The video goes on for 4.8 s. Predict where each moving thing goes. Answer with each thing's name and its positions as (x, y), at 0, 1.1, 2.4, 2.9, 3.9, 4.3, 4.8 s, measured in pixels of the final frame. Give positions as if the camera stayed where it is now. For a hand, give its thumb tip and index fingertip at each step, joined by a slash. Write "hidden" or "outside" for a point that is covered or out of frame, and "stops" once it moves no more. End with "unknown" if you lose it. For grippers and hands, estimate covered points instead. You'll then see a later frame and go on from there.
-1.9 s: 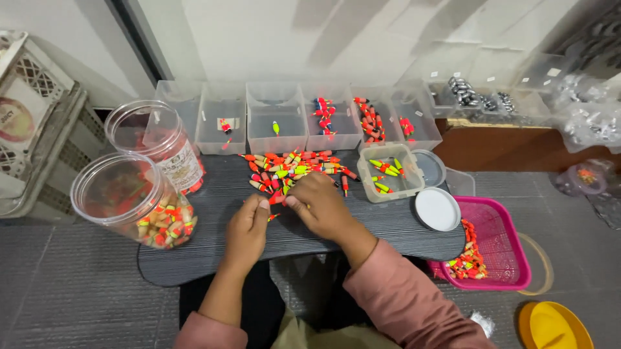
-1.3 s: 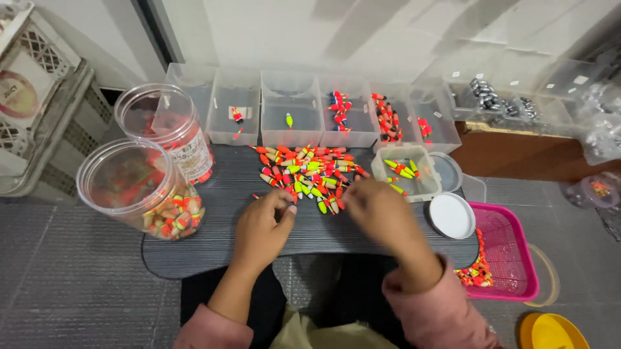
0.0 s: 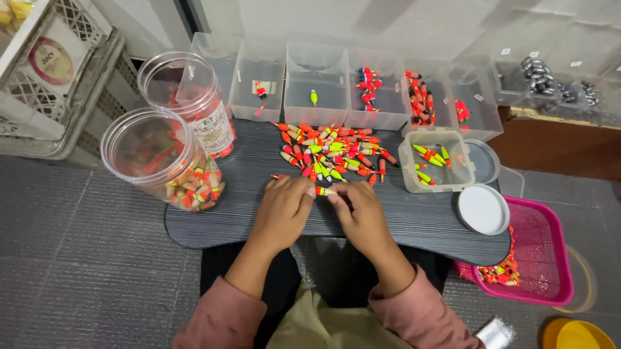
yellow float with orange tip: hidden hidden (341, 191) (342, 194) (341, 188) (342, 189) (429, 165)
left hand: (312, 191)/(314, 195) (313, 191)/(316, 198) (333, 190)/(327, 182) (337, 187)/(334, 190) (336, 184)/(339, 181) (333, 182)/(335, 186) (334, 189)/(330, 191)
right hand: (329, 198)/(329, 190) (332, 198)/(331, 193) (342, 200)/(344, 197) (345, 195)/(341, 198) (353, 191)/(347, 193) (352, 192)/(346, 190) (429, 178)/(427, 179)

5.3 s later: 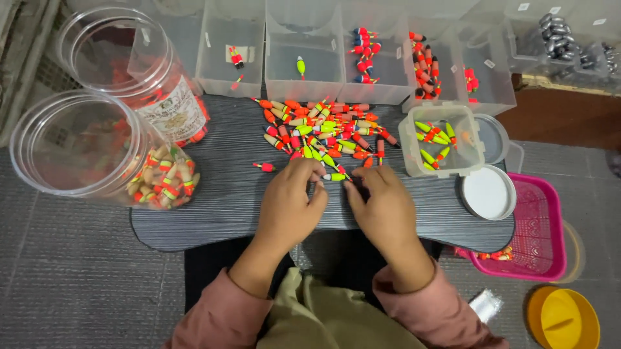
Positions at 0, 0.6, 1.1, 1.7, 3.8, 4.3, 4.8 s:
small pink and black float: hidden (346, 167) (336, 179) (336, 179) (229, 71) stops
right hand: (349, 185)/(356, 176) (349, 173)/(352, 172) (339, 183)/(339, 181) (341, 182)/(341, 182) (353, 196)/(352, 186) (353, 190)/(352, 180) (337, 168)/(340, 164)

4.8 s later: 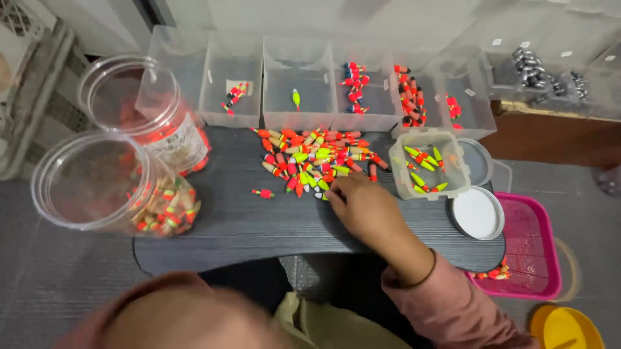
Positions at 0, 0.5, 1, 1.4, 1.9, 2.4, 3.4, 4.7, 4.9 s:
yellow float with white tip: (324, 196) (307, 223) stops
yellow float with white tip: hidden (316, 160) (315, 159) (316, 159) (315, 159) (322, 112) (295, 109) stops
left hand: (337, 255)/(329, 249) (311, 165)/(311, 148) (308, 167)/(314, 153) (308, 162)/(314, 150) (312, 162)/(313, 150) (282, 143)/(286, 127) (294, 149)/(294, 146) stops
right hand: (330, 195)/(334, 191) (323, 170)/(322, 161) (327, 160)/(323, 160) (326, 161)/(322, 167) (328, 160)/(321, 170) (336, 123)/(327, 135) (305, 153)/(301, 150) (314, 144)/(308, 154) (313, 143)/(311, 158)

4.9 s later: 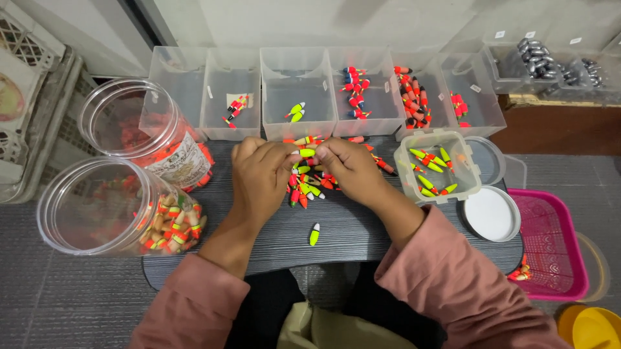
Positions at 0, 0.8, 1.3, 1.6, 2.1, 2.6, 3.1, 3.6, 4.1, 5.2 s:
yellow float with white tip: (306, 152) (316, 103) (294, 113) stops
beige float with orange tip: hidden hidden (297, 151) (301, 151) (303, 151) (304, 148) (304, 149) (312, 159) (70, 206) hidden
left hand: (300, 156)/(296, 150) (294, 166)/(289, 153) (300, 160)/(298, 148) (302, 158)/(302, 145) (305, 158)/(302, 145) (300, 154)/(297, 146) (300, 153)/(296, 147) (305, 170)/(304, 157) (76, 223)/(46, 224) (320, 140)/(318, 130)
right hand: (318, 150)/(317, 165) (337, 123)/(321, 116) (313, 155)/(308, 143) (315, 153)/(308, 153) (316, 153)/(310, 157) (317, 150)/(308, 152) (317, 151)/(309, 152) (326, 151)/(328, 139) (328, 148)/(327, 138) (332, 137)/(327, 138)

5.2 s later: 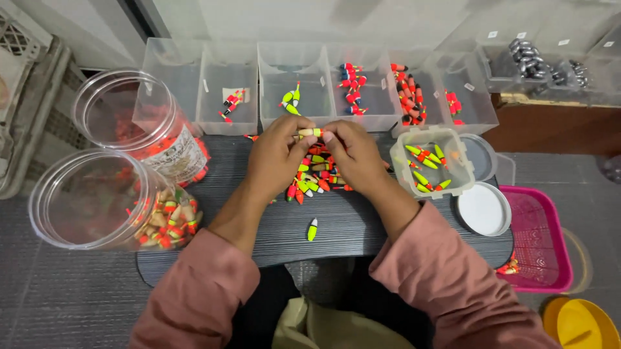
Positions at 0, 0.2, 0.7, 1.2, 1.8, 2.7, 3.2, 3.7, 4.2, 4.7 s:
beige float with orange tip: (310, 132) (314, 129) (312, 129) (316, 128) (297, 133) hidden hidden hidden hidden hidden
left hand: (315, 135)/(313, 125) (306, 126)/(311, 126) (301, 123)/(310, 117) (309, 129)/(310, 123) (282, 156)/(282, 136) (312, 130)/(301, 128) (316, 135)/(314, 125) (311, 128)/(314, 125) (317, 132)/(315, 120) (311, 127)/(314, 120)
right hand: (326, 133)/(322, 133) (326, 131)/(322, 130) (327, 131)/(321, 134) (332, 128)/(324, 133) (312, 145)/(312, 131) (320, 135)/(326, 131) (325, 133)/(321, 131) (331, 128)/(324, 133) stops

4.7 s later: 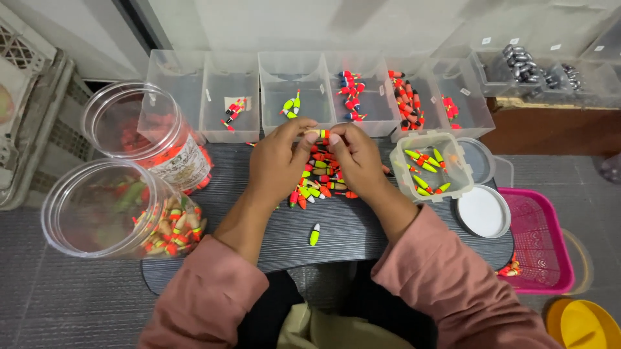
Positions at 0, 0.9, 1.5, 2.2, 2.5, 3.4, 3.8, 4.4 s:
yellow float with white tip: hidden hidden hidden (306, 142) (309, 141) (317, 137) (293, 117) hidden
left hand: (314, 135)/(316, 128) (281, 123)/(278, 115) (284, 122)/(287, 117) (305, 132)/(305, 138) (312, 134)/(310, 135) (313, 134)/(314, 137) (288, 123)/(292, 110) (295, 128)/(305, 117)
right hand: (334, 134)/(328, 138) (214, 139)/(205, 132) (299, 173)/(302, 158) (312, 144)/(317, 143) (319, 136)/(320, 139) (326, 131)/(324, 149) (318, 141)/(318, 140) (301, 161)/(310, 156)

